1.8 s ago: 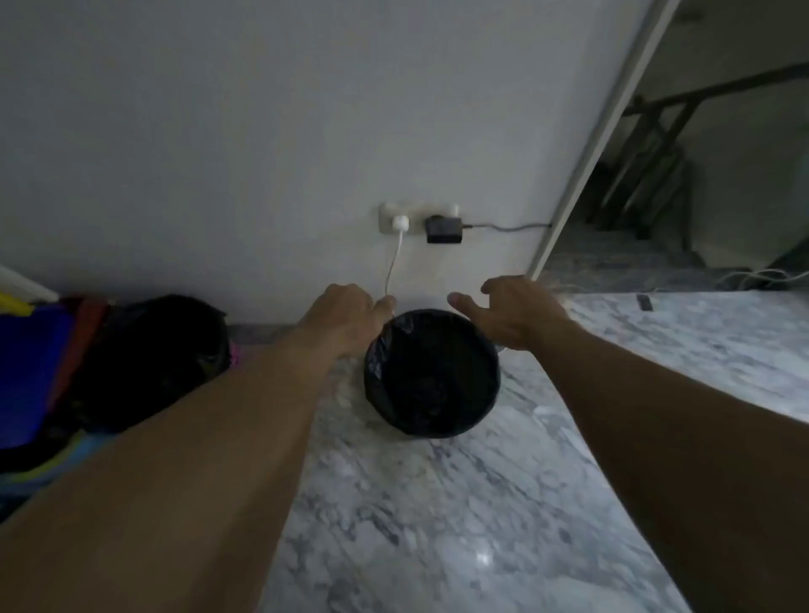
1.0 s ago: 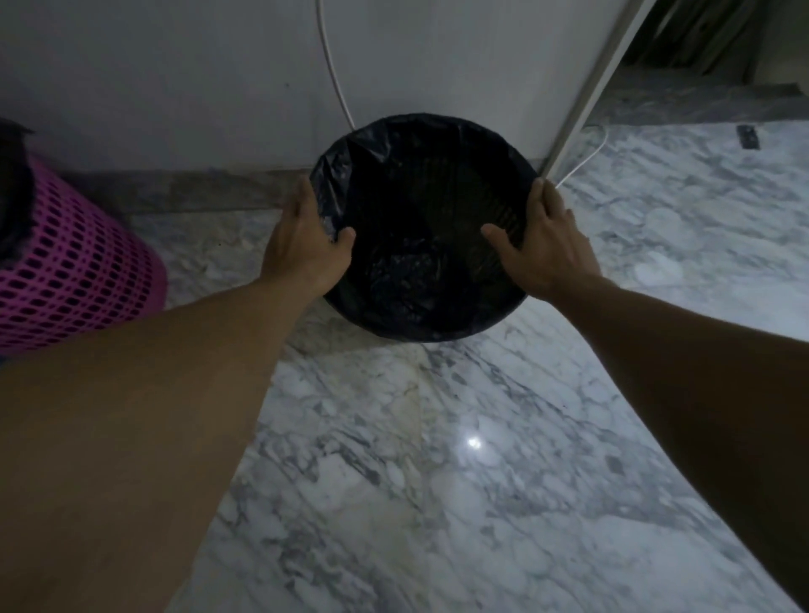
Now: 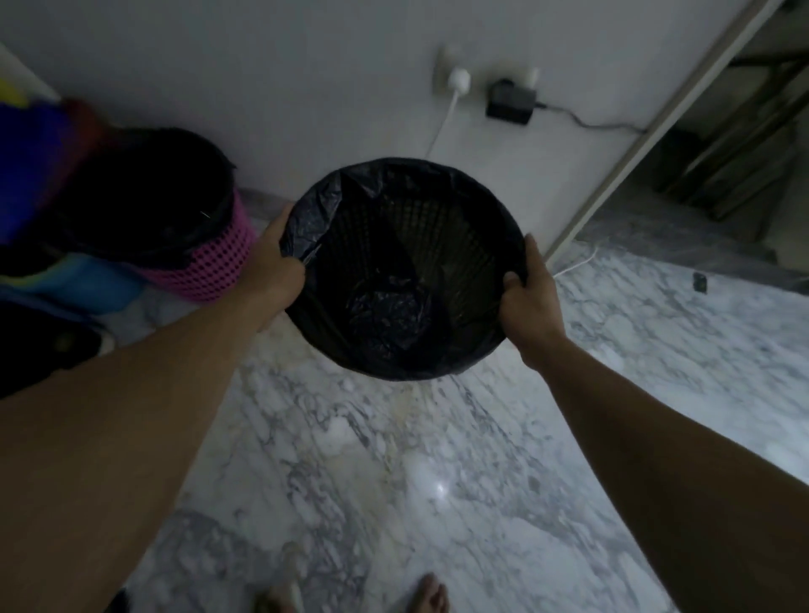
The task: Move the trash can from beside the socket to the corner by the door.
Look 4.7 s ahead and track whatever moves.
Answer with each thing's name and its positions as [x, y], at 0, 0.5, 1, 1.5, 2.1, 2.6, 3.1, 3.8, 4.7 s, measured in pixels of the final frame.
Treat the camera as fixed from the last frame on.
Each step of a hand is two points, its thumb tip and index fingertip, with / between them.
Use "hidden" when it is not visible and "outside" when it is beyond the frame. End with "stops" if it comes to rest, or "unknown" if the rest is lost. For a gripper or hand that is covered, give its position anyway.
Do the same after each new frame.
black trash can with bag liner: [404, 268] outside hidden hidden hidden hidden hidden hidden outside
right hand: [514, 274]/[530, 232] outside unknown

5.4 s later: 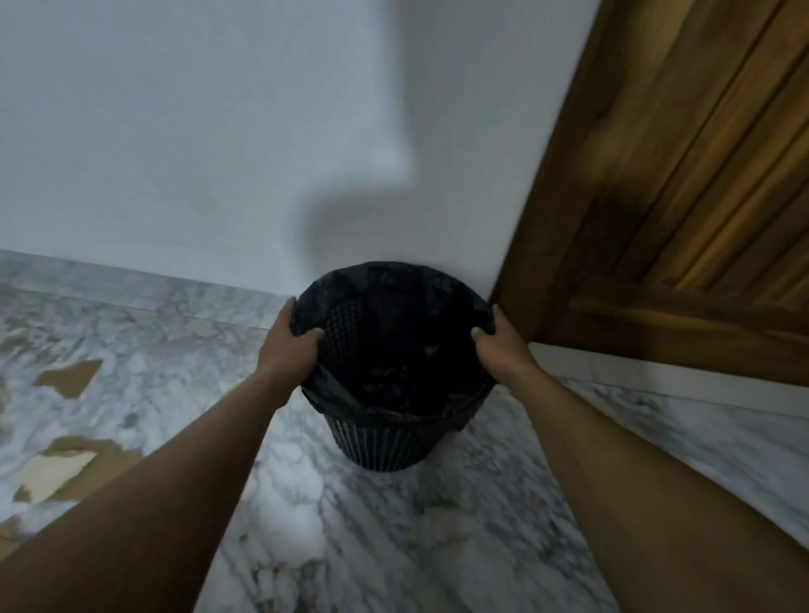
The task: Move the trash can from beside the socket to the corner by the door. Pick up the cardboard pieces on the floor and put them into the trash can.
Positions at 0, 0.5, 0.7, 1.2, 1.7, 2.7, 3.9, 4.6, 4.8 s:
left hand: [320, 329]/[294, 297] [261, 314]/[242, 302] [140, 368]/[137, 356] [11, 556]/outside outside outside outside outside outside
right hand: [475, 322]/[494, 300] [424, 298]/[452, 267] [300, 294]/[323, 265] [180, 404]/[221, 367] [31, 502]/[68, 431] outside outside/[16, 477] outside outside

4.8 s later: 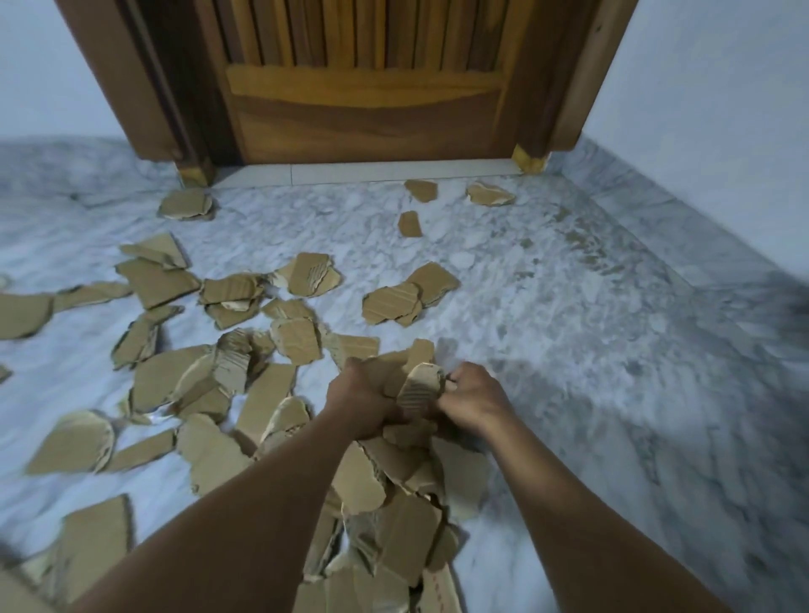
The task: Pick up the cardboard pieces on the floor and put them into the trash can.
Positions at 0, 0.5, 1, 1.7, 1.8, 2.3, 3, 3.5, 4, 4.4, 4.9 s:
bunch of torn cardboard pieces: [407, 398] [485, 412] outside hidden hidden hidden hidden hidden hidden hidden hidden
large bunch of torn cardboard pieces: hidden hidden hidden hidden hidden hidden [350, 454] [350, 454] [292, 463] [279, 467] [250, 501]
left hand: [408, 410]/[367, 371] [476, 407]/[470, 346] outside unknown
right hand: [432, 402]/[443, 393] [526, 399]/[542, 355] outside unknown

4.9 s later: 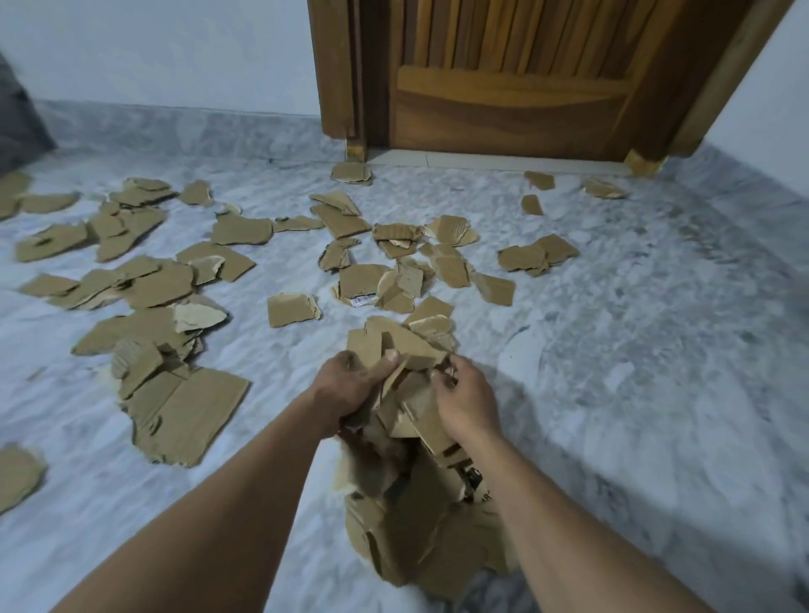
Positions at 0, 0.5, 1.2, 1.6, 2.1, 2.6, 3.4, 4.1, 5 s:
large bunch of torn cardboard pieces: [402, 386] [467, 363] outside hidden hidden hidden hidden hidden hidden
small stack of cardboard scraps: hidden hidden hidden hidden hidden [496, 575] [470, 499] [434, 478] [425, 478]
handful of brown and cream cardboard scraps: hidden hidden hidden hidden hidden outside [588, 506] [561, 468] [548, 477]
left hand: [404, 355]/[366, 361] [512, 358]/[433, 317] unknown
right hand: [437, 368]/[444, 354] [524, 332]/[520, 321] unknown

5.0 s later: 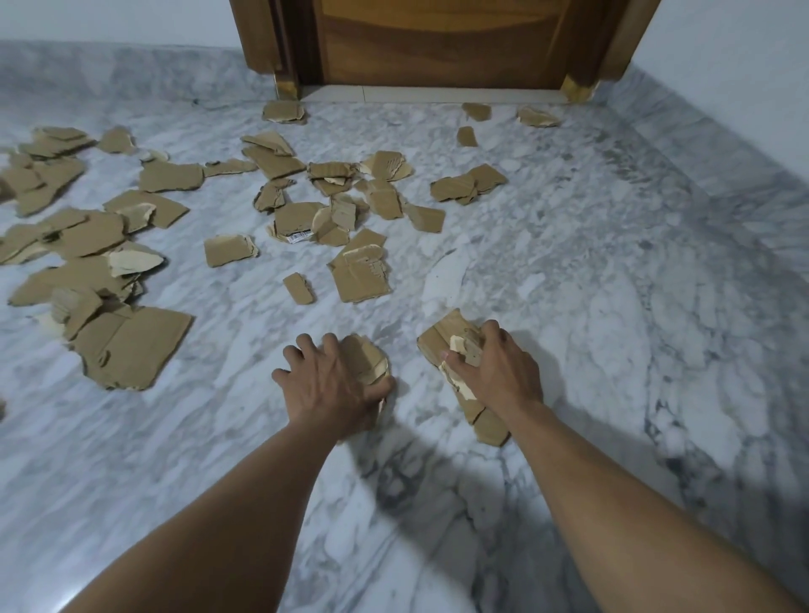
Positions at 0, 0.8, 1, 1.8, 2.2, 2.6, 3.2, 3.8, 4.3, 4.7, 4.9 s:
black trash can with bag liner: outside outside outside outside outside outside [697, 172] [727, 253] stops
small stack of cardboard scraps: [356, 379] [506, 328] [717, 262] outside hidden hidden hidden hidden hidden hidden hidden
handful of brown and cream cardboard scraps: [464, 370] [688, 345] outside outside hidden hidden hidden hidden hidden hidden hidden
handful of corrugated cardboard scraps: [468, 185] [468, 185] [468, 185] [468, 185] [468, 185] [468, 185] [468, 185] [468, 185] [456, 186] [458, 161] [452, 149]
left hand: [393, 377]/[331, 355] [562, 305]/[503, 230] outside/[726, 128] outside outside outside [630, 104]/[615, 76] [447, 127]/[421, 115] [436, 192]/[406, 156] [432, 174]/[411, 164] [427, 181]/[399, 175]
right hand: [449, 352]/[483, 340] [678, 298]/[714, 271] outside outside outside outside outside [541, 56]/[567, 30] [438, 181]/[475, 149] [442, 150]/[473, 138] [439, 144]/[467, 116]

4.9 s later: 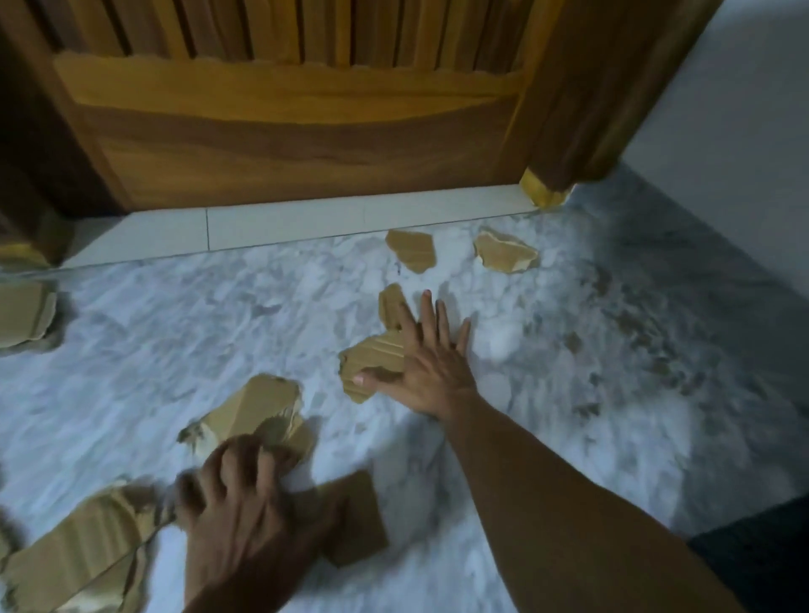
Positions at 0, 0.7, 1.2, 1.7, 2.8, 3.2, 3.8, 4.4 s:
handful of torn cardboard scraps: [272, 455] [287, 395] [285, 392] [282, 412] [322, 426] [312, 453] [299, 463] outside
handful of corrugated cardboard scraps: [383, 360] [413, 286] [440, 289] [431, 335] [406, 376] [416, 378] [485, 421] outside
left hand: [344, 513]/[281, 465] [355, 411]/[323, 350] [354, 409]/[323, 345] [351, 413]/[295, 365] [351, 399]/[308, 365] [366, 412]/[315, 395] [344, 424]/[268, 338] unknown
right hand: [358, 376]/[403, 297] [388, 290]/[422, 261] [414, 289]/[452, 260] [398, 329]/[448, 302] [372, 363]/[399, 317] [386, 350]/[429, 323] [466, 350]/[489, 285] unknown

